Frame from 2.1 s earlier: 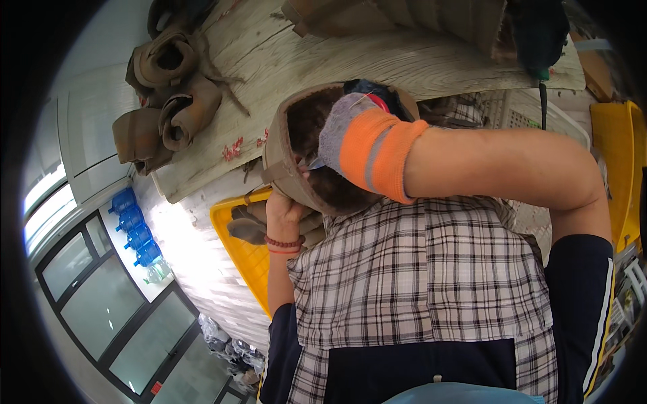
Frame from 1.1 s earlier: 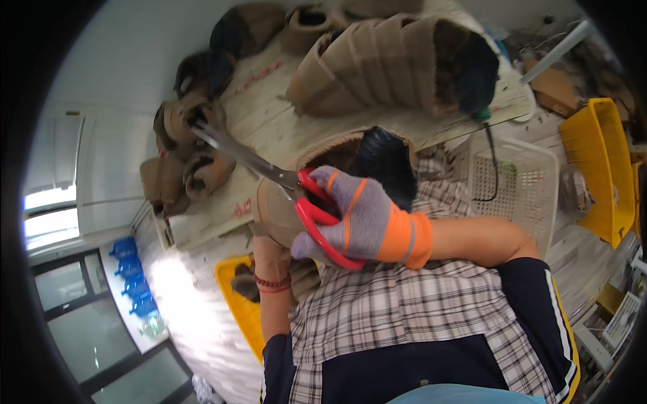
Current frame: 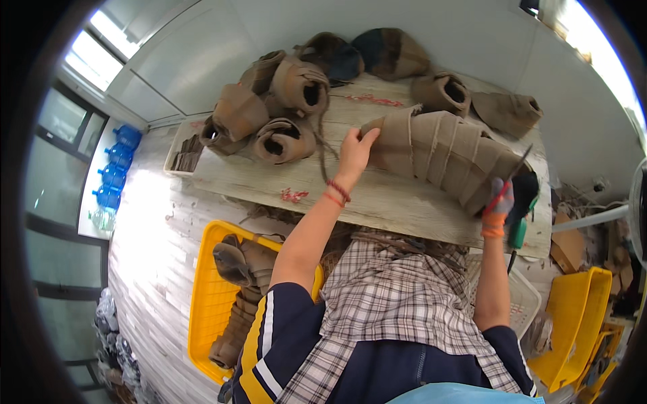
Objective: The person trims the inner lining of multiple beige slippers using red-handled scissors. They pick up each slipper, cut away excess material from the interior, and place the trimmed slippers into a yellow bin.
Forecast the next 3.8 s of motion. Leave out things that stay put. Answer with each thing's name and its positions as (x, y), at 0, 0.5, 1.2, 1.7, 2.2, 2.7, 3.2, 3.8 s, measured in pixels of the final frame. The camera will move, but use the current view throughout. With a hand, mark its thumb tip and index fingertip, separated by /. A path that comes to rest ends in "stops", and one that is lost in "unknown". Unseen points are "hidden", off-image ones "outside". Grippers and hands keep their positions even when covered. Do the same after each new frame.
red-handled scissors: (505, 185) (518, 230) (402, 191) (384, 175) (382, 171) (381, 173) (398, 189) (377, 168)
beige slipper with dark toe lining: (284, 141) (298, 145) (341, 156) (346, 164) (347, 165) (347, 164) (341, 163) (344, 160)
left hand: (374, 132)/(365, 133) (294, 163)/(286, 158) (338, 145)/(338, 144) (347, 140)/(340, 146) (348, 141)/(342, 147) (347, 142)/(341, 148) (329, 165)/(325, 150) (329, 158)/(329, 148)
right hand: (498, 179)/(498, 178) (508, 228)/(505, 214) (404, 204)/(403, 207) (383, 172)/(397, 205) (384, 164)/(395, 203) (383, 169)/(394, 203) (389, 202)/(409, 197) (372, 185)/(405, 181)

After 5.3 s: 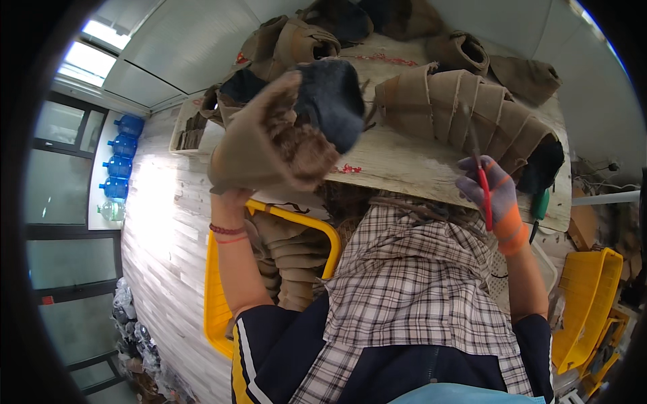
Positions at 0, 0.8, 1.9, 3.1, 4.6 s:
red-handled scissors: (480, 172) (499, 232) (537, 161) (465, 218) (415, 220)
beige slipper with dark toe lining: (288, 126) (495, 208) (541, 150) (529, 152) (529, 152)
beige slipper with dark toe lining: (239, 96) (239, 96) (239, 96) (401, 219) (383, 219)
left hand: (249, 157)/(259, 143) (451, 188)/(459, 180) (330, 78)/(307, 68) (347, 192)/(357, 194) (377, 212)/(378, 217)
right hand: (455, 181)/(460, 163) (475, 229)/(495, 206) (535, 150)/(535, 142) (475, 224)/(482, 210) (406, 235)/(417, 218)

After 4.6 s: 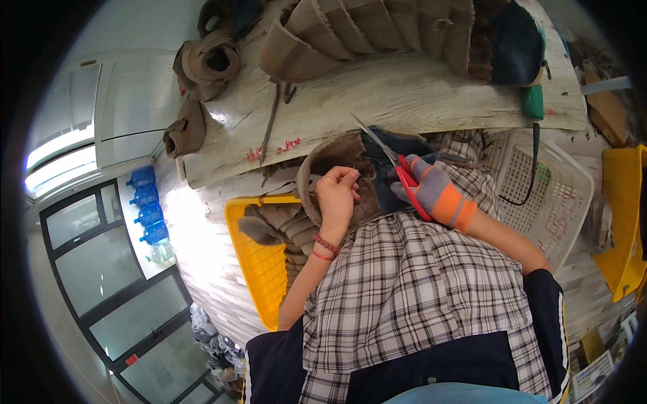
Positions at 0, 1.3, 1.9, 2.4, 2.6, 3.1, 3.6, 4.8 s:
red-handled scissors: (398, 167) (431, 172) (434, 173) (416, 163) (420, 163) (433, 175) (432, 183) (459, 174)
beige slipper with dark toe lining: (364, 177) (375, 181) (374, 179) (372, 180) (374, 177) (375, 169) stops
left hand: (355, 172)/(357, 177) (378, 179)/(380, 180) (382, 183)/(383, 185) (386, 186)/(384, 188) (385, 187)/(385, 188) (368, 179)/(367, 185) (365, 177)/(366, 185) (382, 168)/(383, 162)
right hand: (391, 189)/(402, 163) (440, 187)/(445, 193) (432, 186)/(453, 195) (406, 168)/(442, 195) (411, 171)/(443, 191) (446, 189)/(457, 163) (447, 195)/(457, 175) (470, 187)/(477, 174)

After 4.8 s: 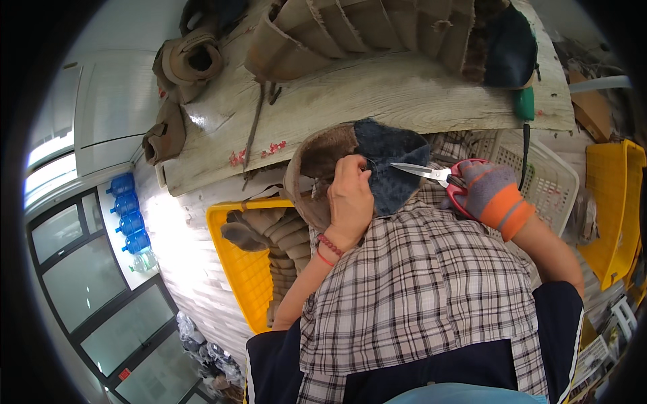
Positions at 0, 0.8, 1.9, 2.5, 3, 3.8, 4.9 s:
red-handled scissors: (443, 176) (408, 154) (408, 151) (414, 170) (389, 182) (398, 186) (398, 163)
left hand: (363, 171)/(364, 165) (344, 165)/(343, 166) (331, 166)/(333, 166) (341, 181)/(338, 181) (345, 182)/(341, 182) (281, 171)/(276, 159) (316, 195)/(319, 183)
right hand: (454, 189)/(461, 175) (421, 166)/(427, 145) (419, 171)/(428, 143) (427, 183)/(433, 162) (409, 195)/(416, 178) (417, 191)/(423, 174) (390, 192)/(419, 170)

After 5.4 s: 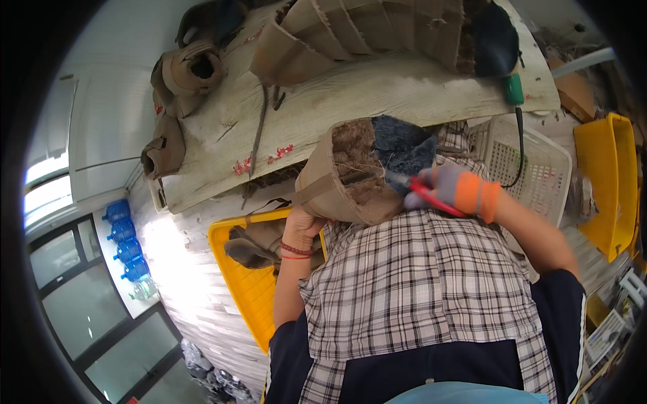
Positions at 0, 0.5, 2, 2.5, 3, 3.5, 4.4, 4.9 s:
red-handled scissors: (410, 183) (383, 192) (364, 171) (383, 139) (500, 55) (508, 66) (476, 118) (428, 128)
beige slipper with dark toe lining: (362, 170) (344, 173) (310, 194) (382, 148) (529, 64) (509, 51) (504, 53) (504, 53)
beige slipper with dark toe lining: (193, 69) (193, 69) (193, 69) (193, 69) (193, 69) (193, 69) (355, 183) (364, 181)
left hand: (319, 195)/(328, 184) (302, 208)/(306, 194) (271, 231)/(276, 216) (331, 166)/(335, 144) outside outside (296, 191)/(312, 196) (318, 202)/(330, 192)
right hand: (405, 202)/(423, 191) (377, 209)/(399, 201) (373, 182)/(390, 169) (371, 210)/(368, 154) (485, 43)/(498, 37) (515, 63)/(503, 51) (466, 130)/(446, 100) (425, 136)/(441, 117)

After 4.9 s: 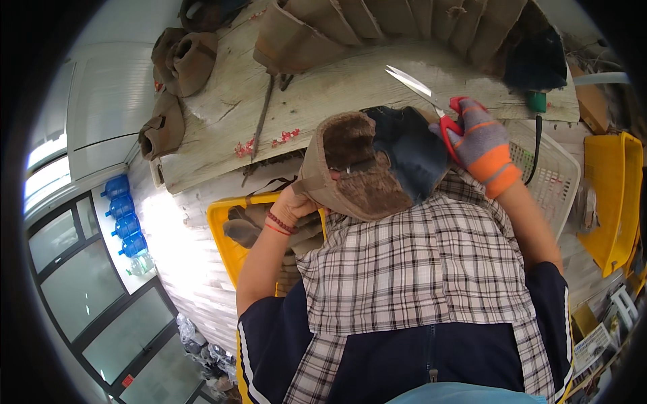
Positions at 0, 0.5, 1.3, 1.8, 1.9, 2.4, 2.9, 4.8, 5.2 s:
red-handled scissors: (441, 114) (407, 168) (389, 157) (405, 162) (414, 165) (417, 150) (501, 103) (531, 176) (555, 211)
beige slipper with dark toe lining: (370, 164) (365, 166) (364, 165) (365, 163) (367, 160) (366, 154) (381, 143) (421, 130) (541, 166)
left hand: (321, 184)/(334, 174) (330, 199)/(340, 179) (330, 199)/(340, 177) (328, 188)/(332, 167) (319, 174)/(317, 157) (293, 155)/(307, 136) (331, 138)/(326, 113) (382, 114)/(384, 98) (451, 117)/(464, 106)
right hand: (437, 123)/(455, 104) (426, 179)/(434, 151) (407, 161)/(414, 140) (421, 176)/(425, 152) (428, 181)/(433, 154) (416, 167)/(423, 152) (463, 119)/(489, 98) (495, 177)/(509, 141) (538, 186)/(557, 168)

